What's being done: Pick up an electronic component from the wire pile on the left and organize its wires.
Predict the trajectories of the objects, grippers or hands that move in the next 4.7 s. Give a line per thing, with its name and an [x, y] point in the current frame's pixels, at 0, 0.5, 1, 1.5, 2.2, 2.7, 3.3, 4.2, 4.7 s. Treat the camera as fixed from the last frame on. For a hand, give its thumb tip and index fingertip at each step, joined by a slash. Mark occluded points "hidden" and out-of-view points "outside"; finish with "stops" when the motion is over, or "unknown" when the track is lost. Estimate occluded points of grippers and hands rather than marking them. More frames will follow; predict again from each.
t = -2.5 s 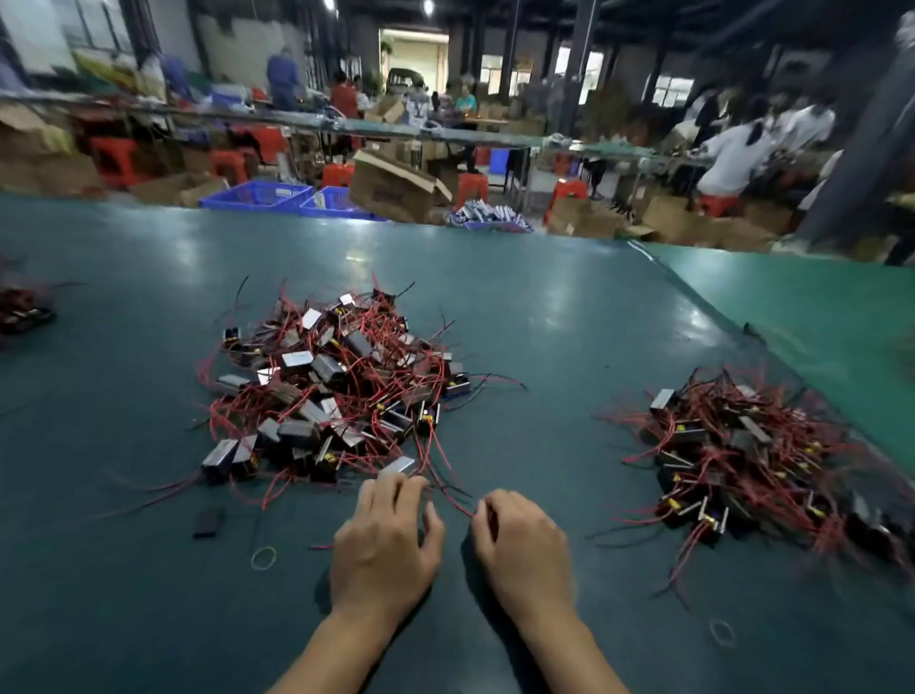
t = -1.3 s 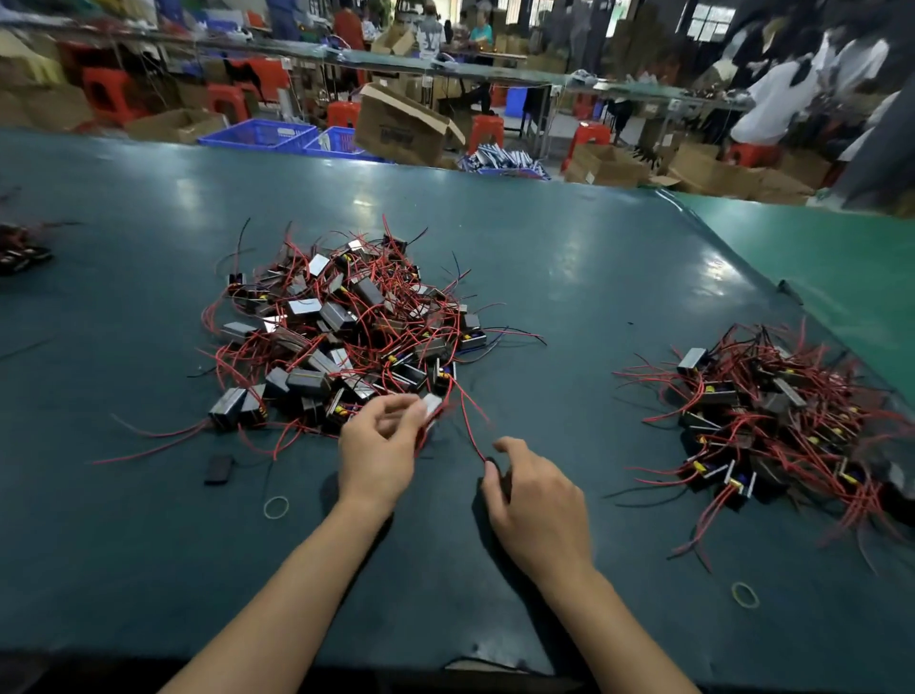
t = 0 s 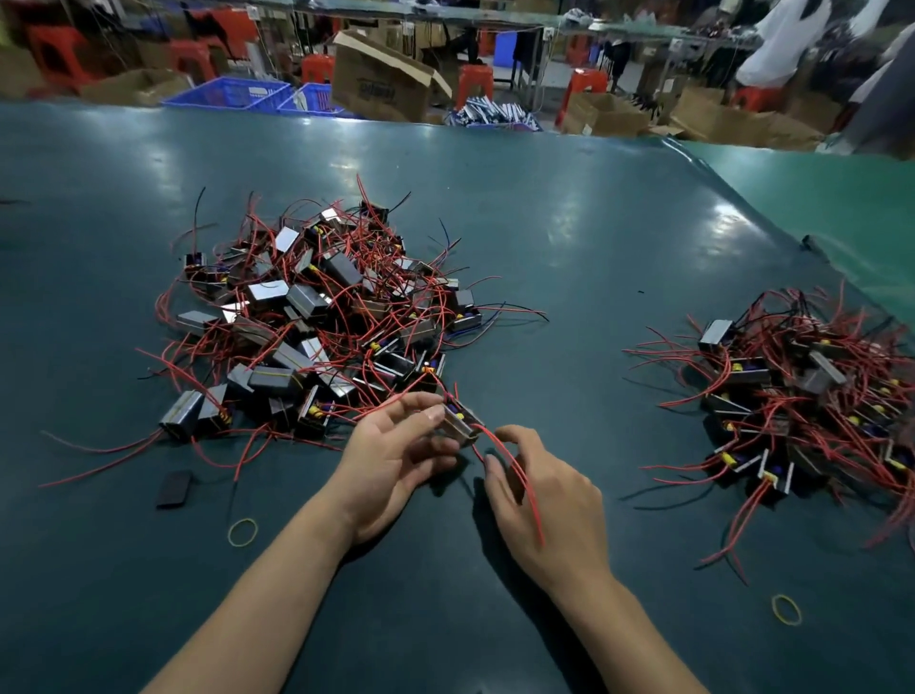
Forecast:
black and silver module with red wires: [457, 422] [481, 403] [542, 375] [525, 383] [521, 386] [500, 404] [490, 407] [506, 403] [476, 419]
black and silver module with red wires: [426, 369] [424, 357] [422, 347] [436, 359] [486, 417] [486, 417] [465, 423] [459, 419] [442, 423]
left hand: [445, 415]/[444, 404] [459, 394]/[468, 358] [424, 362]/[426, 332] [453, 366]/[413, 333] [403, 383]/[428, 320] [426, 342]/[438, 352] [472, 385]/[449, 330] [454, 370]/[448, 348] [440, 360]/[448, 358]
right hand: [488, 462]/[494, 443] [487, 395]/[492, 400] [560, 366]/[571, 382] [543, 368]/[527, 363] [540, 396]/[525, 380] [512, 428]/[496, 407] [521, 383]/[514, 377] [505, 369]/[497, 348] [484, 383]/[493, 374]

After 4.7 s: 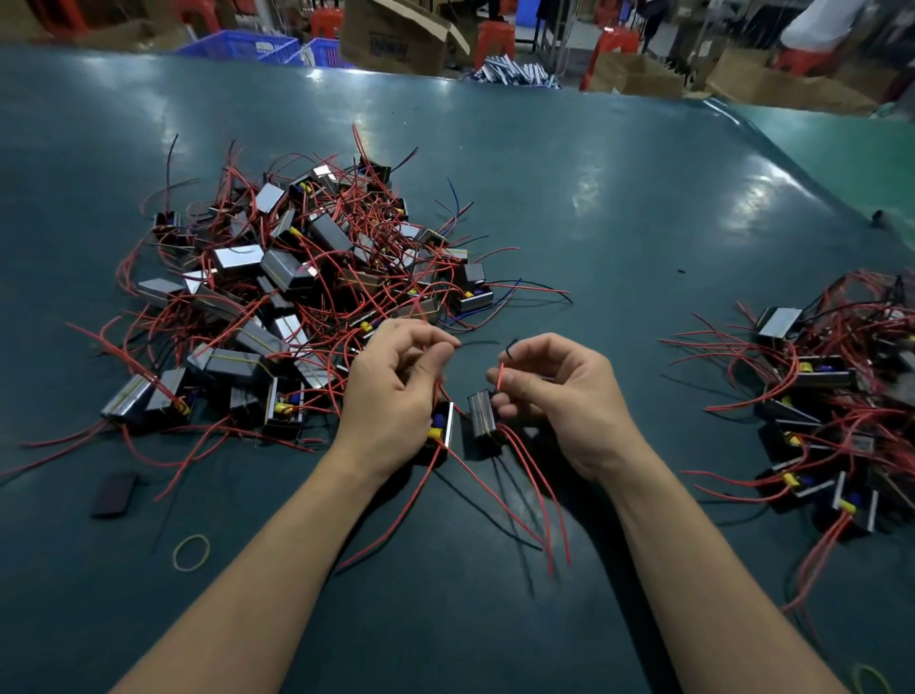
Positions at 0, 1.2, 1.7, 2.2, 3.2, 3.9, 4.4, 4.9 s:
black and silver module with red wires: [483, 419] [489, 442] [476, 454] [491, 447] [486, 420] [482, 421] [479, 426] [484, 419]
black and silver module with red wires: [439, 429] [458, 482] [446, 467] [448, 474] [448, 443] [451, 448] [457, 449] [462, 451]
left hand: [443, 346]/[452, 344] [471, 363]/[489, 354] [475, 354]/[483, 353] [479, 358]/[487, 358] [480, 348]/[485, 340] [485, 354]/[487, 350] [489, 360]/[492, 357] [489, 362]/[493, 364]
right hand: [494, 375]/[507, 365] [501, 355]/[506, 348] [482, 365]/[493, 362] [484, 349]/[496, 348] [499, 348]/[498, 334] [503, 347]/[508, 346] [498, 360]/[501, 364] [525, 350]/[526, 363]

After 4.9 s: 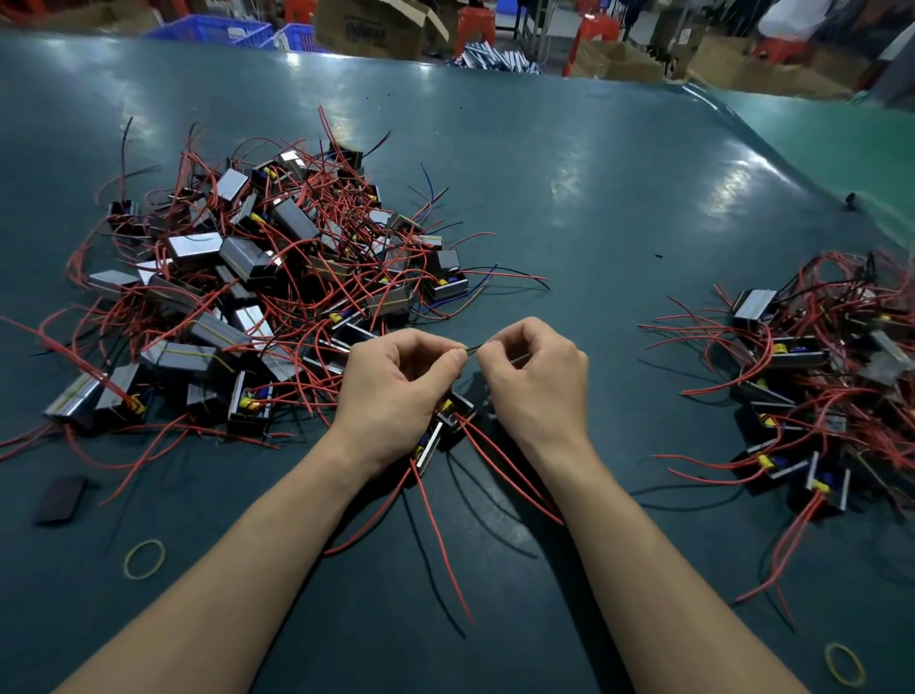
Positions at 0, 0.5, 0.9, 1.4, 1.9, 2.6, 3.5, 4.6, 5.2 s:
black and silver module with red wires: [455, 411] [445, 406] [448, 407] [452, 409] [437, 398] [447, 414] stops
left hand: [459, 352]/[462, 353] [437, 334]/[442, 333] [446, 342]/[454, 341] [456, 344]/[460, 347] [435, 331]/[441, 337] [457, 347]/[462, 347] [457, 351]/[461, 363] [438, 330]/[448, 335] [456, 338]/[467, 339]
right hand: [496, 339]/[497, 353] [466, 345]/[467, 341] [466, 351]/[461, 353] [474, 345]/[477, 351] [469, 346]/[465, 339] [469, 342]/[480, 344] [468, 349]/[485, 339] [464, 349]/[467, 343] [476, 333]/[471, 333]

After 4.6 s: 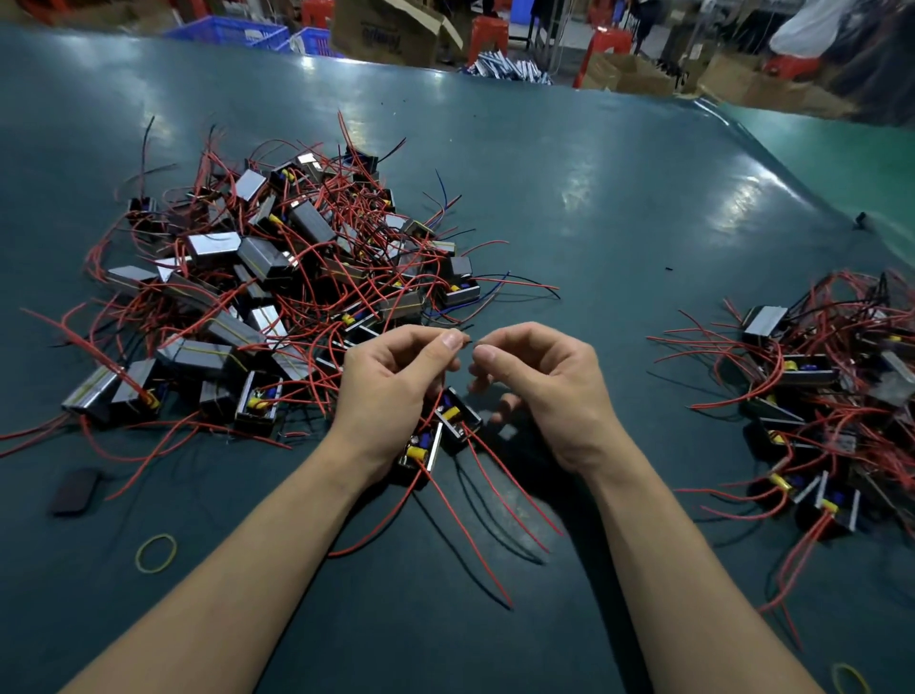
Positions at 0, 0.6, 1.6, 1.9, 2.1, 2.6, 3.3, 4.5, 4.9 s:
black and silver module with red wires: [423, 445] [430, 447] [428, 459] [427, 463] [427, 465] [427, 461] [423, 464] [417, 456] [408, 457]
left hand: [452, 335]/[462, 340] [470, 344]/[481, 345] [463, 351]/[468, 355] [470, 358]/[475, 362] [474, 362]/[478, 366] [468, 360]/[475, 367] [471, 368]/[478, 376] [465, 364]/[472, 372] [421, 322]/[445, 314]
right hand: [478, 354]/[481, 349] [489, 339]/[485, 339] [484, 342]/[483, 341] [487, 346]/[487, 364] [488, 343]/[499, 373] [498, 357]/[498, 329] [487, 365]/[485, 375] [482, 350]/[499, 389] [516, 316]/[496, 373]

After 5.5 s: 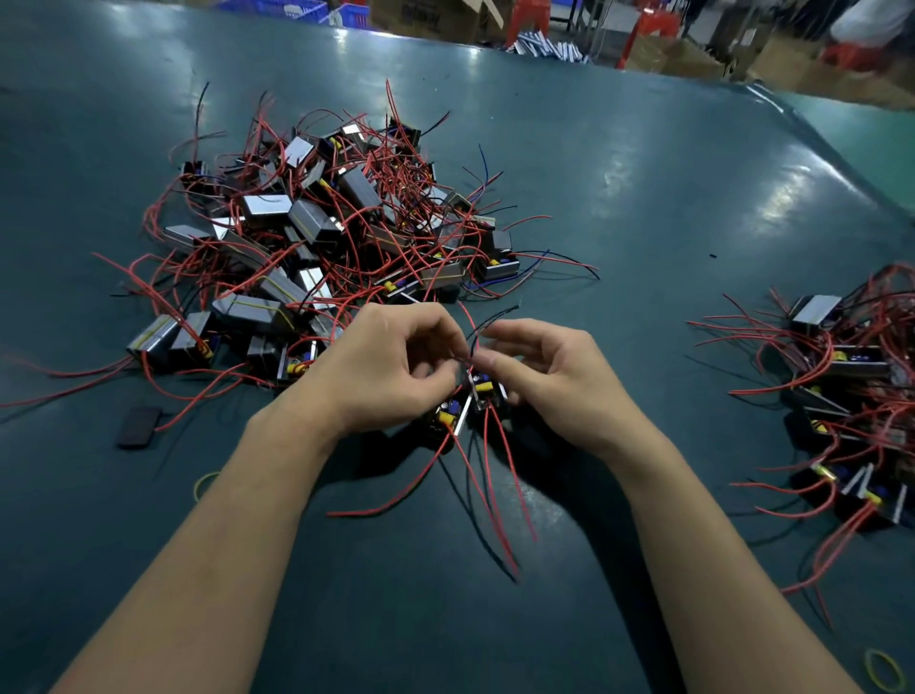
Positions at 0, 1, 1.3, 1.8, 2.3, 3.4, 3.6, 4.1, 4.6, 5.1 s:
black and silver module with red wires: [486, 388] [486, 367] [477, 348] [499, 350] [495, 347] [491, 370] [488, 367] [504, 398] [499, 391] [501, 405]
black and silver module with red wires: [453, 412] [463, 403] [457, 391] [470, 391] [465, 384] [460, 397] stops
left hand: [453, 364]/[465, 359] [453, 365]/[466, 348] [459, 333]/[453, 336] [461, 322]/[470, 325] [461, 326]/[468, 332] [499, 333]/[474, 325] [501, 317]/[500, 313] [502, 337]/[511, 339] [500, 317]/[508, 326] [515, 348]/[523, 322]
right hand: [472, 361]/[477, 333] [525, 344]/[528, 330] [490, 342]/[507, 333] [516, 351]/[522, 333] [516, 339]/[527, 336] [537, 319]/[541, 314] [537, 311]/[541, 315] [542, 321]/[554, 308] [530, 323]/[539, 325] [520, 321]/[528, 322]

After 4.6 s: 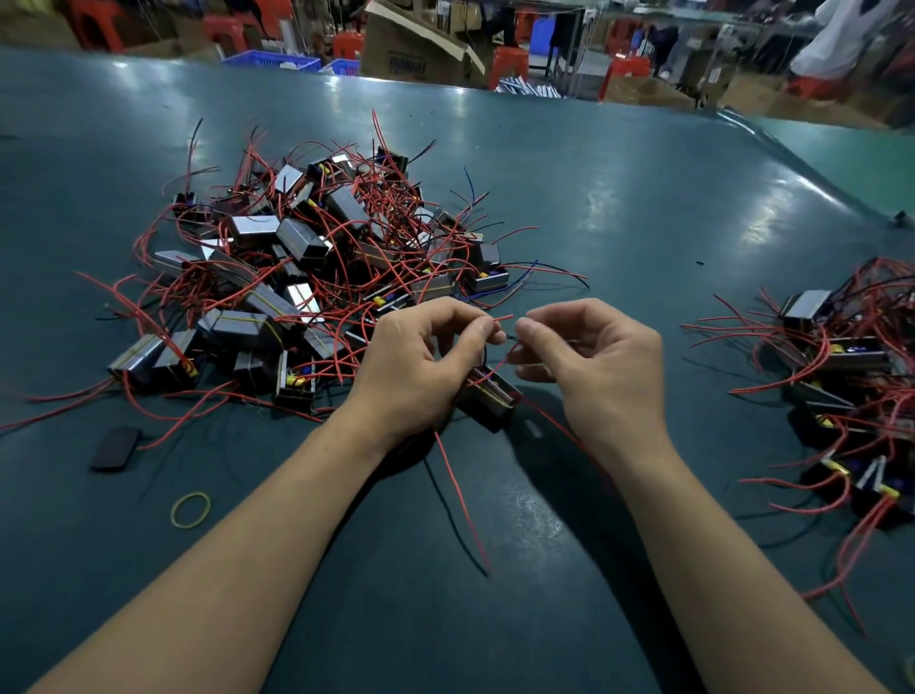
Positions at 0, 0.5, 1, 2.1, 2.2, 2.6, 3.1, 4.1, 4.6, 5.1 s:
black and silver module with red wires: [490, 395] [493, 410] [488, 423] [468, 436] [469, 437] [472, 427] [474, 438] [475, 432] [447, 419] hidden
black and silver module with red wires: [454, 412] [454, 408] hidden hidden hidden hidden hidden hidden [419, 412] hidden
left hand: [488, 319]/[496, 328] [504, 351]/[511, 323] [498, 350]/[508, 338] [504, 360]/[506, 357] [501, 358]/[505, 355] [491, 348]/[499, 344] [499, 363]/[508, 360] [503, 359]/[511, 352] [359, 246]/[408, 262] [397, 295]/[393, 282]
right hand: [518, 324]/[527, 325] [508, 322]/[516, 322] [516, 327]/[517, 341] [511, 341]/[506, 340] [512, 337]/[519, 356] [509, 344]/[519, 340] [519, 349]/[520, 353] [521, 325]/[518, 381] [399, 414]/[415, 377] [662, 337]/[665, 312]

